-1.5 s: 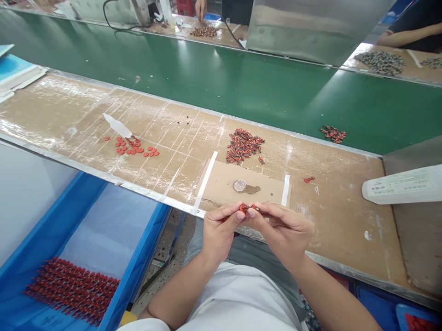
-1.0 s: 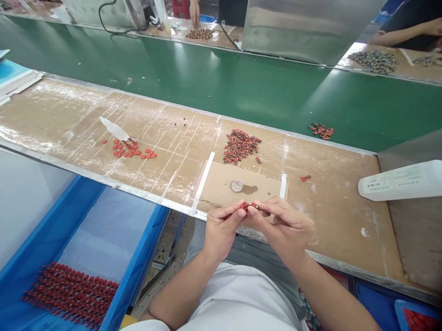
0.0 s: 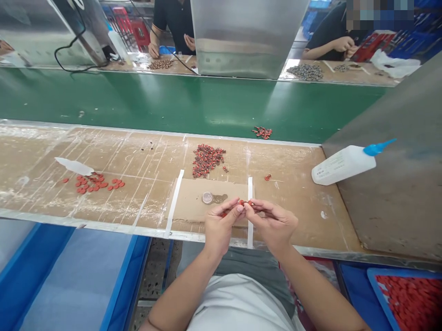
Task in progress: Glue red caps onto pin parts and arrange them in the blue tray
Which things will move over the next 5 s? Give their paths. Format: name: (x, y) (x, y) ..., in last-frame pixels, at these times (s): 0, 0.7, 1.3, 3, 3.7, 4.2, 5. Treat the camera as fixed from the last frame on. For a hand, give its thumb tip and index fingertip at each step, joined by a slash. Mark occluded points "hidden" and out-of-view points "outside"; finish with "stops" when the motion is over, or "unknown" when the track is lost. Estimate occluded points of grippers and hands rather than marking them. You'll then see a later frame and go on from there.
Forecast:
pin part with red cap: (245, 203) (261, 204) (286, 200) hidden hidden (289, 187) (289, 187)
bunch of red and black pin parts: (262, 132) (262, 132) (262, 132) (217, 127) (206, 131) (217, 136) (215, 145)
handful of red caps: (224, 214) (238, 216) (236, 218) hidden hidden hidden hidden
left hand: (242, 208)/(237, 199) (259, 210)/(252, 202) (255, 213)/(246, 202) unknown
right hand: (247, 208)/(250, 201) (262, 208)/(268, 201) (286, 202)/(292, 198) (212, 129)/(217, 122) (204, 135)/(208, 136) (216, 129)/(213, 129) (222, 139)/(211, 135)

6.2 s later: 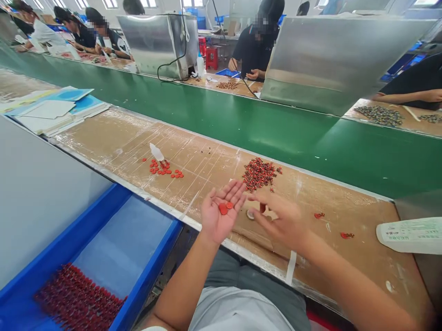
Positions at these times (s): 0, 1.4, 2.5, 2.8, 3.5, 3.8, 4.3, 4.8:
round red cap: (229, 205) (294, 298) (278, 265) (271, 255) (261, 241) (250, 236) (238, 218) (241, 221)
red and black pin part: (272, 190) (272, 190) (272, 190) (272, 190) (272, 190) (274, 190) (279, 205) (271, 205)
left hand: (218, 187)/(235, 181) (287, 292)/(301, 293) (276, 265)/(282, 262) (270, 257)/(272, 249) (260, 243)/(260, 236) (249, 238)/(248, 231) (237, 221)/(236, 215) (240, 225)/(238, 217)
right hand: (256, 208)/(249, 195) (299, 302)/(322, 293) (293, 261)/(280, 244) (291, 252)/(286, 239) (281, 198)/(280, 194) (274, 192)/(271, 189) (275, 206)/(273, 203) (272, 208)/(272, 203)

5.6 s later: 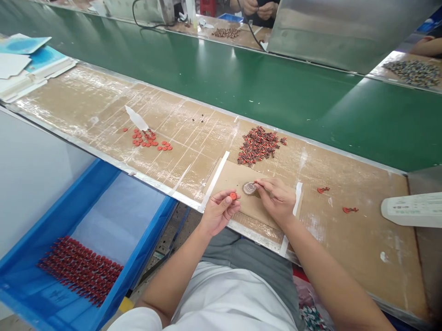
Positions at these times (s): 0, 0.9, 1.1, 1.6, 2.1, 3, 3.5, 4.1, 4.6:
round red cap: (233, 196) (240, 196) (249, 200) (255, 206) (255, 207) (265, 212) (272, 213) stops
red and black pin part: (256, 185) (268, 184) (271, 197) (268, 206) (266, 208) (275, 213) (284, 216) (285, 217) (289, 216)
left hand: (231, 198)/(233, 191) (239, 199)/(239, 192) (247, 204)/(248, 196) (254, 210)/(255, 202) (255, 211)/(253, 203) (267, 217)/(263, 207) (273, 220)/(272, 208) (274, 221)/(272, 214) (275, 220)/(276, 216)
right hand: (259, 188)/(255, 183) (269, 188)/(271, 181) (271, 203)/(274, 195) (267, 213)/(275, 206) (265, 215)/(273, 209) (270, 220)/(280, 213) (277, 222)/(288, 215) (276, 220)/(290, 216) (279, 216)/(286, 214)

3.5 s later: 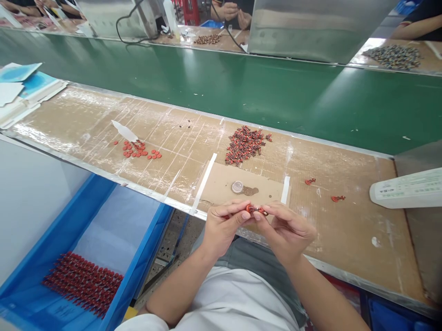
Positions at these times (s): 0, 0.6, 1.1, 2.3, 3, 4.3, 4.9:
handful of red caps: hidden hidden hidden (233, 220) (239, 216) (245, 225) hidden
round red cap: (249, 209) (251, 208) (254, 208) (337, 211) (338, 206) stops
red and black pin part: (260, 211) (261, 211) (265, 209) (349, 214) (345, 206) stops
round red cap: hidden hidden hidden hidden (241, 218) (263, 227) (260, 222)
left hand: (250, 215)/(249, 204) (252, 216)/(249, 209) (254, 215)/(253, 211) (238, 202)/(241, 200) (236, 194)/(255, 192) (253, 207)/(270, 205) (261, 229)/(259, 215)
right hand: (256, 217)/(263, 209) (257, 215)/(265, 210) (259, 211)/(265, 209) (344, 215)/(356, 213) (338, 217)/(351, 210) (288, 253)/(278, 248) (271, 239)/(269, 235)

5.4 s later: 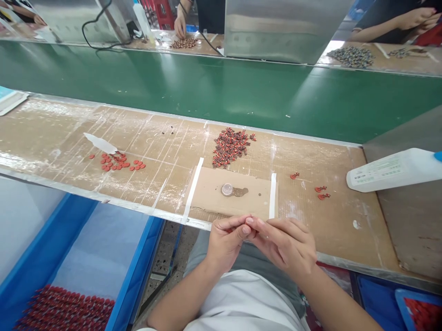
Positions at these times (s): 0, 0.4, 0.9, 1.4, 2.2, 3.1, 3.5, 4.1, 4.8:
round red cap: (247, 222) (246, 217) (245, 215) (243, 216) (209, 208) (207, 205) (209, 204) (213, 203) (213, 202)
red and black pin part: hidden hidden hidden hidden (255, 151) (255, 160) (253, 171) (237, 180) (230, 185)
left hand: (250, 228)/(248, 217) (245, 220)/(246, 212) (243, 217)/(245, 210) (241, 215)/(243, 207) (206, 209)/(208, 203) (206, 208)/(207, 200) (207, 206)/(207, 200) (213, 206)/(213, 199) (212, 204)/(213, 198)
right hand: (254, 228)/(257, 222) (251, 223)/(264, 215) (251, 219)/(261, 212) (250, 218)/(256, 212) (247, 155)/(251, 150) (253, 161)/(251, 160) (249, 175)/(247, 171) (236, 182)/(238, 177) (232, 186)/(229, 183)

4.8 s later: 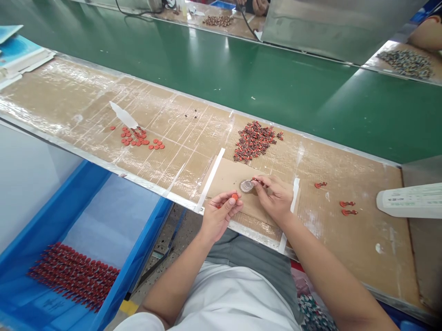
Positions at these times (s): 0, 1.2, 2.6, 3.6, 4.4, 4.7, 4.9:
round red cap: (235, 197) (241, 199) (245, 206) (255, 210) (260, 207) (263, 210) (266, 211)
red and black pin part: (254, 182) (264, 193) (255, 207) (266, 212) (268, 207) (274, 211) (278, 211)
left hand: (234, 199)/(234, 192) (238, 200)/(240, 195) (245, 209)/(245, 202) (258, 216)/(254, 206) (260, 215)/(257, 209) (266, 216)/(262, 211) (269, 217)/(266, 212)
right hand: (256, 184)/(253, 179) (264, 199)/(268, 191) (256, 216)/(261, 208) (261, 216)/(269, 209) (263, 210)/(268, 207) (266, 210)/(271, 207) (268, 211)/(274, 208)

